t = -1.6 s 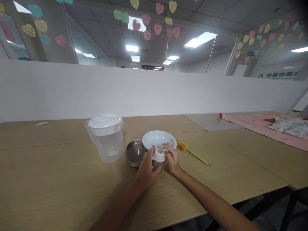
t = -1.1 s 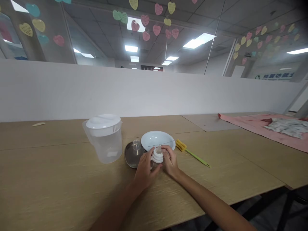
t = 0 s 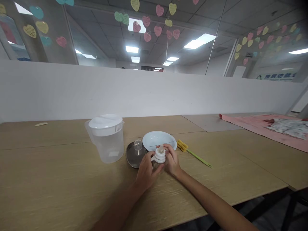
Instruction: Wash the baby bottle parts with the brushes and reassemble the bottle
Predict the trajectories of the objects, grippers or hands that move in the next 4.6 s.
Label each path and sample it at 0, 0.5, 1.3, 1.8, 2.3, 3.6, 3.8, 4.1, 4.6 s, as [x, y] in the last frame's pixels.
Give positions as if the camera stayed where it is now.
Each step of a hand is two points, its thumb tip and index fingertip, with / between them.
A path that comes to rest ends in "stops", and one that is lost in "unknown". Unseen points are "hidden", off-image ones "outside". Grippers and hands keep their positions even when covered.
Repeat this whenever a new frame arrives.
left hand: [161, 165]/[156, 153] [161, 165]/[157, 155] [162, 165]/[164, 159] [162, 165]/[158, 153] stops
right hand: [165, 151]/[161, 147] [166, 151]/[159, 148] [166, 146]/[162, 146] [171, 154]/[166, 156] [163, 161]/[158, 160] [167, 154]/[163, 147] [165, 155]/[161, 150] [161, 156]/[162, 151] [155, 155]/[159, 153]

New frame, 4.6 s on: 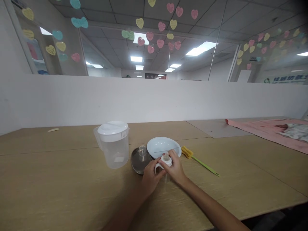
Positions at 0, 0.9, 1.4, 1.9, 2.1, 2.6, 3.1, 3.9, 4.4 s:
clear dome bottle cap: [142, 152] [143, 152] [143, 158] [143, 147] [158, 157] [168, 158] [168, 157] stops
left hand: [167, 170]/[164, 159] [144, 157]/[144, 148] [146, 161]/[146, 154] [144, 153]/[142, 144] [156, 163]/[157, 155] [162, 168]/[162, 156] [165, 170]/[157, 153] [165, 171]/[159, 154] [165, 171]/[162, 157]
right hand: [160, 161]/[164, 159] [164, 163]/[163, 158] [163, 163]/[162, 158] [163, 164]/[167, 149] [164, 165]/[169, 151] [169, 165]/[173, 154] [163, 160]/[167, 152] [163, 160]/[165, 156] [163, 161]/[165, 155]

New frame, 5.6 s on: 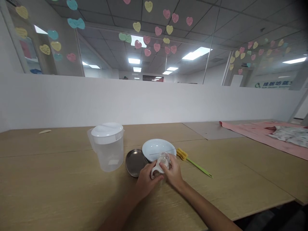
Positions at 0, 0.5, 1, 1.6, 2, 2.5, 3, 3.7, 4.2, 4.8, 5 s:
white screw collar ring: [163, 164] [163, 165] [163, 164] [163, 165] [163, 166] [163, 164] [169, 158] [169, 155] [181, 144] [179, 147] [174, 148]
clear dome bottle cap: [165, 159] [175, 149] [163, 156] [158, 154] stops
translucent silicone nipple: hidden [163, 161] [163, 160] [163, 160] [164, 160] [163, 160] [170, 155] [172, 154] [188, 144] [183, 147] [175, 148]
left hand: [163, 177]/[159, 161] [163, 180]/[159, 162] [163, 178]/[159, 161] [164, 179]/[163, 165] [165, 178]/[164, 165] [165, 178]/[163, 163] [166, 179]/[165, 165] [165, 176]/[163, 163] stops
right hand: [161, 162]/[163, 154] [174, 154]/[175, 145] [172, 159]/[166, 158] [160, 168]/[161, 162] [169, 162]/[164, 152] [170, 162]/[169, 147] [164, 161]/[164, 155] [166, 164]/[165, 151] [181, 145]/[181, 141] [175, 148]/[179, 142] [172, 150]/[172, 144]

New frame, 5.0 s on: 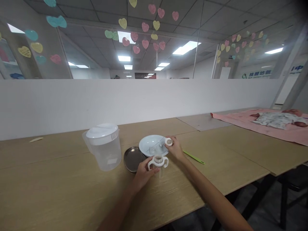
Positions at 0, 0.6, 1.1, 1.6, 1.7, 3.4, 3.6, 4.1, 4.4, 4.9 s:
white screw collar ring: [168, 142] [150, 133] [156, 128] [156, 127] [155, 128] [148, 149] stops
translucent silicone nipple: [169, 142] [152, 128] [159, 122] [164, 115] [172, 111] hidden hidden hidden hidden hidden
clear plastic pitcher with white lid: [105, 147] [105, 147] [105, 147] [105, 147] [105, 147] hidden hidden [124, 136] stops
left hand: [160, 169]/[157, 157] [150, 155]/[144, 144] [161, 130]/[160, 124] [158, 131]/[158, 121] [157, 132]/[157, 122] unknown
right hand: [166, 144]/[166, 138] [148, 127]/[152, 135] [155, 120]/[157, 129] [166, 110]/[163, 121] [174, 106]/[168, 117] [165, 143]/[164, 141] [165, 143]/[164, 140] [166, 142]/[163, 143] [167, 140]/[165, 142] [162, 159]/[160, 160]

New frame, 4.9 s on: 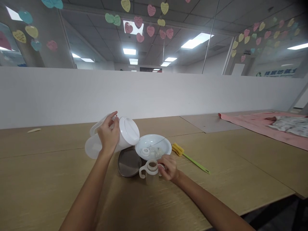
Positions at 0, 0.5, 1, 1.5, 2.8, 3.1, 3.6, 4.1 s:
clear plastic pitcher with white lid: [114, 137] [117, 138] [126, 145] [120, 141] [99, 146] stops
left hand: [118, 118]/[117, 112] [109, 115]/[107, 110] [136, 124]/[136, 119] [117, 118]/[115, 112] [78, 130]/[83, 130] [158, 146]/[158, 151] [165, 153]/[163, 156] [162, 150]/[155, 155]
right hand: [159, 166]/[157, 167] [158, 164]/[157, 167] [157, 164]/[156, 167] [157, 164]/[156, 168] [165, 154]/[162, 155] [177, 144]/[180, 146] [188, 158]/[187, 156] [185, 150]/[185, 150]

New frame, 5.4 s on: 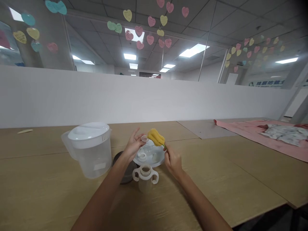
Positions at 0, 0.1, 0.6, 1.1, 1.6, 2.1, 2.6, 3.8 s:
bottle straw with round disc and weight: hidden hidden [158, 147] [154, 147] [149, 142] [144, 139] [143, 136] hidden
yellow sponge brush with green handle: [164, 146] [162, 147] [174, 145] [160, 144] [159, 147] [158, 150] [160, 153] [164, 143]
left hand: [148, 142]/[140, 127] [151, 143]/[145, 128] [160, 148]/[158, 140] [157, 144]/[157, 146] [150, 136]/[151, 139] [144, 133]/[146, 134] [142, 131]/[145, 132] unknown
right hand: [167, 152]/[162, 144] [164, 151]/[160, 146] [160, 147]/[160, 143] [164, 144]/[162, 143] [166, 146]/[164, 141] [166, 149]/[162, 144] [165, 154]/[164, 157] [171, 147]/[169, 144]

